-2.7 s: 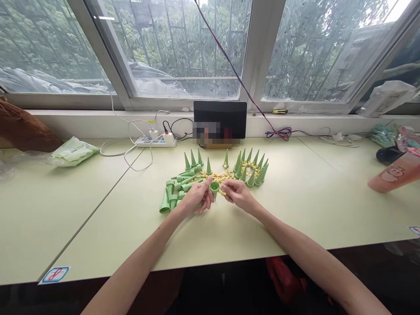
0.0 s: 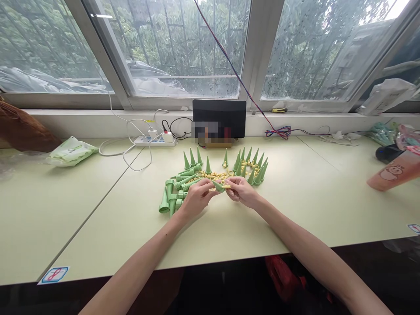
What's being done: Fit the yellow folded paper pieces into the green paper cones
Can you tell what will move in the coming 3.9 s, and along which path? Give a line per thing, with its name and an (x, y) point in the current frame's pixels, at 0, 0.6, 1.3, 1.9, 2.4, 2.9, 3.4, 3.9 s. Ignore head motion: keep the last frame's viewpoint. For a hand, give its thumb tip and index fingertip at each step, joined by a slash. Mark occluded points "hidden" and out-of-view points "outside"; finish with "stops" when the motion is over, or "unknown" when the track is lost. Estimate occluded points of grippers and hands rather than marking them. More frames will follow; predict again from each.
green cone: (219, 186) (216, 183) (213, 194) (215, 194) (216, 188) (218, 181) (213, 191) (214, 191)
small yellow piece: (227, 186) (226, 185) (223, 190) (224, 189) (225, 188) (226, 185) (222, 193) (222, 192)
left hand: (219, 190)/(221, 190) (217, 183)/(216, 179) (217, 184)/(214, 195) (218, 190)/(214, 189) (220, 191)/(218, 184) (219, 187)/(218, 177) (216, 182)/(209, 196) (215, 184)/(211, 198)

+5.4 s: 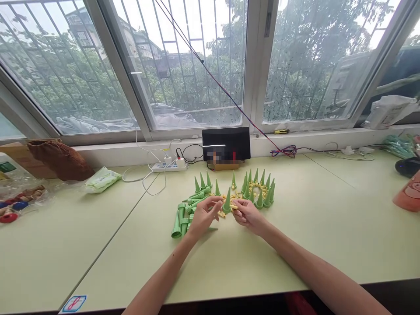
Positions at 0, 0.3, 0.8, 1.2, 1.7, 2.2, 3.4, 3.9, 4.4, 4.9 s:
green cone: (227, 203) (224, 210) (223, 215) (223, 217) (226, 218) (227, 211) (224, 215) (229, 206) (229, 201) (226, 202)
small yellow piece: (234, 207) (232, 212) (231, 215) (232, 214) (234, 212) (235, 212) (232, 216) (234, 211) (234, 208) (231, 208)
left hand: (223, 203)/(225, 203) (220, 200)/(220, 221) (226, 204)/(221, 227) (226, 207)/(223, 224) (230, 215)/(219, 220) (231, 214)/(229, 212) (228, 208)/(221, 219) (229, 211)/(228, 213) (228, 209)/(229, 205) (226, 207)/(227, 202)
right hand: (233, 200)/(239, 211) (230, 204)/(236, 214) (229, 208)/(236, 218) (230, 207)/(236, 217) (233, 203)/(238, 214) (233, 204)/(238, 213) (230, 210)/(237, 220) (232, 202)/(237, 212) (231, 204)/(238, 210) (232, 202)/(235, 212)

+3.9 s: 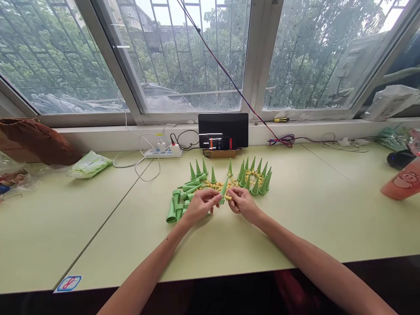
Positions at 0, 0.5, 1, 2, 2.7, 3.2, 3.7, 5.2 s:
left hand: (224, 198)/(222, 200) (223, 196)/(224, 192) (221, 194)/(222, 190) (224, 196)/(223, 195) (223, 196)/(222, 201) (225, 196)/(225, 202) (224, 199)/(227, 197) (224, 202)/(223, 204)
right hand: (227, 189)/(231, 199) (226, 191)/(232, 197) (226, 189)/(229, 199) (224, 193)/(228, 202) (224, 199)/(231, 207) (223, 201)/(231, 206) (221, 203)/(231, 208) (225, 203)/(234, 209)

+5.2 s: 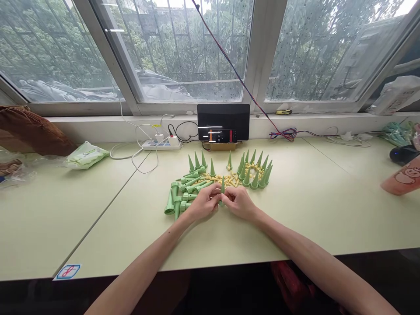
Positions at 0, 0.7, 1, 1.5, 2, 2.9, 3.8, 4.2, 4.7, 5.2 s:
green cone: (222, 190) (222, 190) (221, 188) (220, 197) (218, 204) stops
left hand: (222, 195)/(221, 197) (223, 195)/(221, 197) (223, 191)/(221, 194) (223, 194)/(221, 187) (218, 190)/(220, 192) (214, 181)/(217, 184) (218, 185)/(219, 187) (222, 190)/(221, 197) (224, 193)/(221, 202) (223, 193)/(218, 205)
right hand: (224, 196)/(232, 202) (224, 196)/(232, 202) (223, 192)/(232, 200) (232, 180)/(233, 184) (230, 184)/(228, 186) (224, 181)/(226, 187) (225, 180)/(222, 183) (232, 187)/(230, 190) (232, 183)/(230, 187) (230, 184)/(230, 188)

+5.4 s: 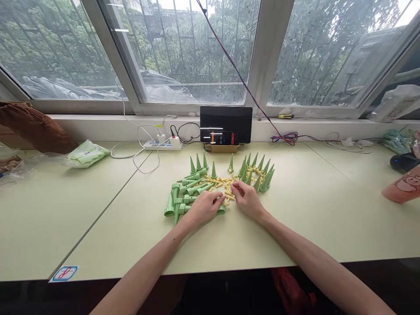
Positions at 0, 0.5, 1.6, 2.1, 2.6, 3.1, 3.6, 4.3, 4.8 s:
green cone: (221, 208) (222, 201) (222, 194) (220, 191) stops
small yellow piece: (227, 204) (229, 199) (229, 197) (227, 195) stops
left hand: (225, 196)/(217, 207) (228, 196)/(226, 196) (224, 201)/(225, 191) (224, 198)/(223, 188) (225, 197)/(224, 187) (227, 199)/(226, 188) (226, 199)/(227, 187) stops

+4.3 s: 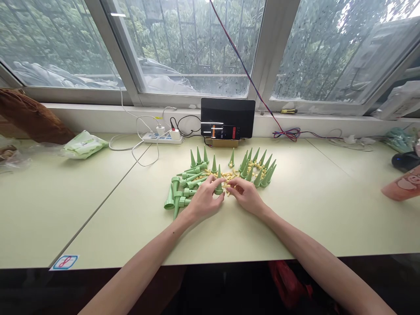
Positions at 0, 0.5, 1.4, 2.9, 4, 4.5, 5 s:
right hand: (227, 187)/(227, 188) (228, 186)/(230, 194) (228, 187)/(228, 191) (228, 186)/(232, 197) (227, 189)/(227, 189) (227, 188)/(228, 190) (228, 188)/(229, 194)

